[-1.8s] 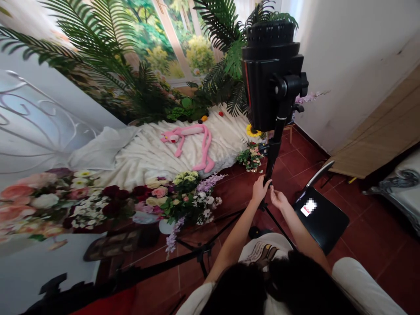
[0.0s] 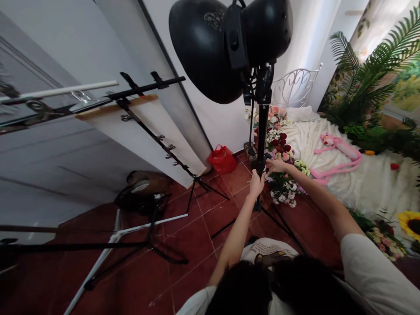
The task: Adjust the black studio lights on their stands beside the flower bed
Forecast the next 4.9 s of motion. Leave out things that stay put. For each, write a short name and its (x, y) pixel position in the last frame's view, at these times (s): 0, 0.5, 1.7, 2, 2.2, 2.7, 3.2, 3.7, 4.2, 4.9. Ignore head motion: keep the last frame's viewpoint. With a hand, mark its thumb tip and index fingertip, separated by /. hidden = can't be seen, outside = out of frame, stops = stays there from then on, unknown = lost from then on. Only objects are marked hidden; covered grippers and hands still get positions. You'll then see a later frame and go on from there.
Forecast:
black studio lamp with dome reflector: (230, 45) (225, 46) (208, 10) (207, 15) (213, 17) (196, 25) hidden hidden hidden hidden
left hand: (265, 173)/(260, 171) (265, 175)/(263, 171) (263, 167)/(262, 170) (263, 167)/(262, 170) (264, 166)/(262, 170) (276, 201)/(273, 199) (381, 290)/(381, 278) outside/(399, 310) outside/(398, 311) (406, 306)/(403, 303)
right hand: (267, 171)/(267, 166) (257, 175)/(258, 172) (267, 169)/(264, 170) (261, 165)/(266, 171) (265, 167)/(267, 174) (304, 222)/(300, 222) (368, 308)/(363, 297) outside outside (399, 294)/outside

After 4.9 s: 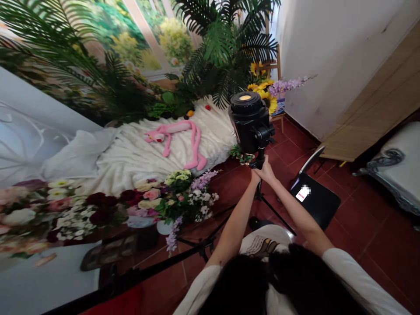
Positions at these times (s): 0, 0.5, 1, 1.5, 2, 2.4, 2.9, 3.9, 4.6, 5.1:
left hand: (263, 163)/(262, 164) (269, 165)/(266, 165) (269, 165)/(266, 166) (242, 180)/(242, 179) (159, 244)/(162, 242) (104, 286)/(87, 303) (78, 289)/(96, 281) (94, 282)/(96, 280) (95, 280)/(96, 280) (135, 272)/(111, 296)
right hand: (255, 168)/(259, 157) (265, 177)/(266, 173) (265, 175)/(266, 173) (258, 186)/(257, 183) (185, 214)/(183, 216) (105, 273)/(109, 269) (113, 269)/(104, 271) outside (101, 273)/(103, 263) (189, 221)/(191, 218)

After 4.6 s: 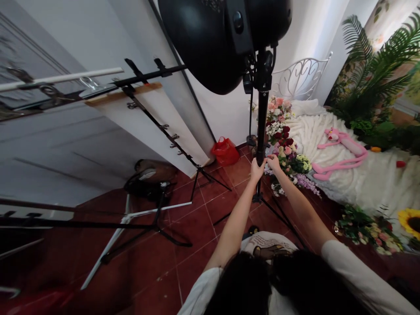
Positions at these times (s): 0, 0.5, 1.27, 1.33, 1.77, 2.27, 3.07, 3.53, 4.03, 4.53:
black studio lamp with dome reflector: (224, 37) (230, 32) hidden hidden hidden hidden hidden hidden hidden (208, 41)
left hand: (266, 159)/(263, 158) (265, 174)/(256, 167) unknown
right hand: (265, 158)/(268, 156) (293, 196)/(293, 195) (372, 305)/(361, 289) (375, 304)/(365, 293) (375, 303)/(392, 313) (403, 283)/(403, 287) (374, 312)/outside (369, 302)/outside (341, 275)/(343, 279) (295, 203)/(296, 204)

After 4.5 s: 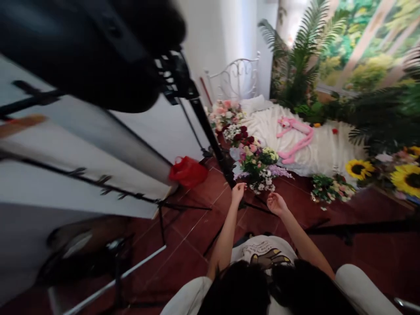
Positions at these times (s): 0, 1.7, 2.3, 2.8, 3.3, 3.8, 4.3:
black studio lamp with dome reflector: (98, 48) (111, 19) hidden hidden hidden hidden hidden
left hand: (245, 182)/(246, 185) (230, 172)/(226, 170) (227, 166)/(227, 168) (228, 166)/(227, 168) (228, 165)/(227, 167) (235, 190)/(233, 189) (296, 202)/(295, 203)
right hand: (272, 193)/(273, 194) (219, 169)/(221, 168) (217, 146)/(214, 146) (231, 163)/(229, 163) unknown

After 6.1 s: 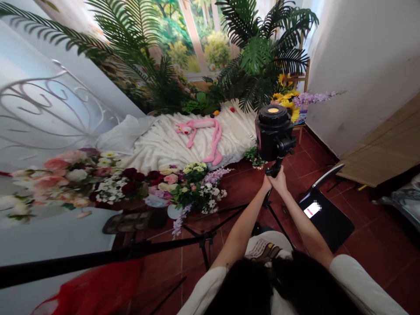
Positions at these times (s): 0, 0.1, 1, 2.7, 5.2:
right hand: (268, 173)/(274, 166) (269, 174)/(275, 167) (281, 177)/(282, 184) unknown

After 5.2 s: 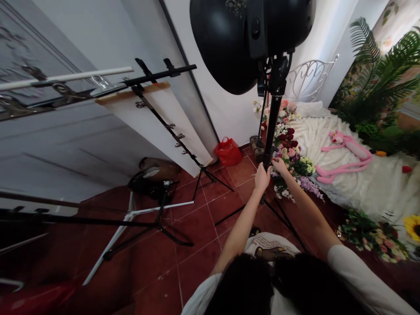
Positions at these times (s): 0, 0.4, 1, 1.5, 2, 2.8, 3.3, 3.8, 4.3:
left hand: (271, 168)/(265, 163) (273, 193)/(272, 195) (359, 272)/(360, 268) (390, 314)/(385, 300) (384, 309)/(388, 303) (401, 313)/(386, 298) (403, 314)/(387, 299) outside/(387, 300) (325, 239)/(325, 239)
right hand: (269, 158)/(271, 159) (295, 202)/(293, 203) (350, 291)/(349, 287) outside (397, 312)/outside outside outside (372, 307)/outside (345, 263)/(350, 271)

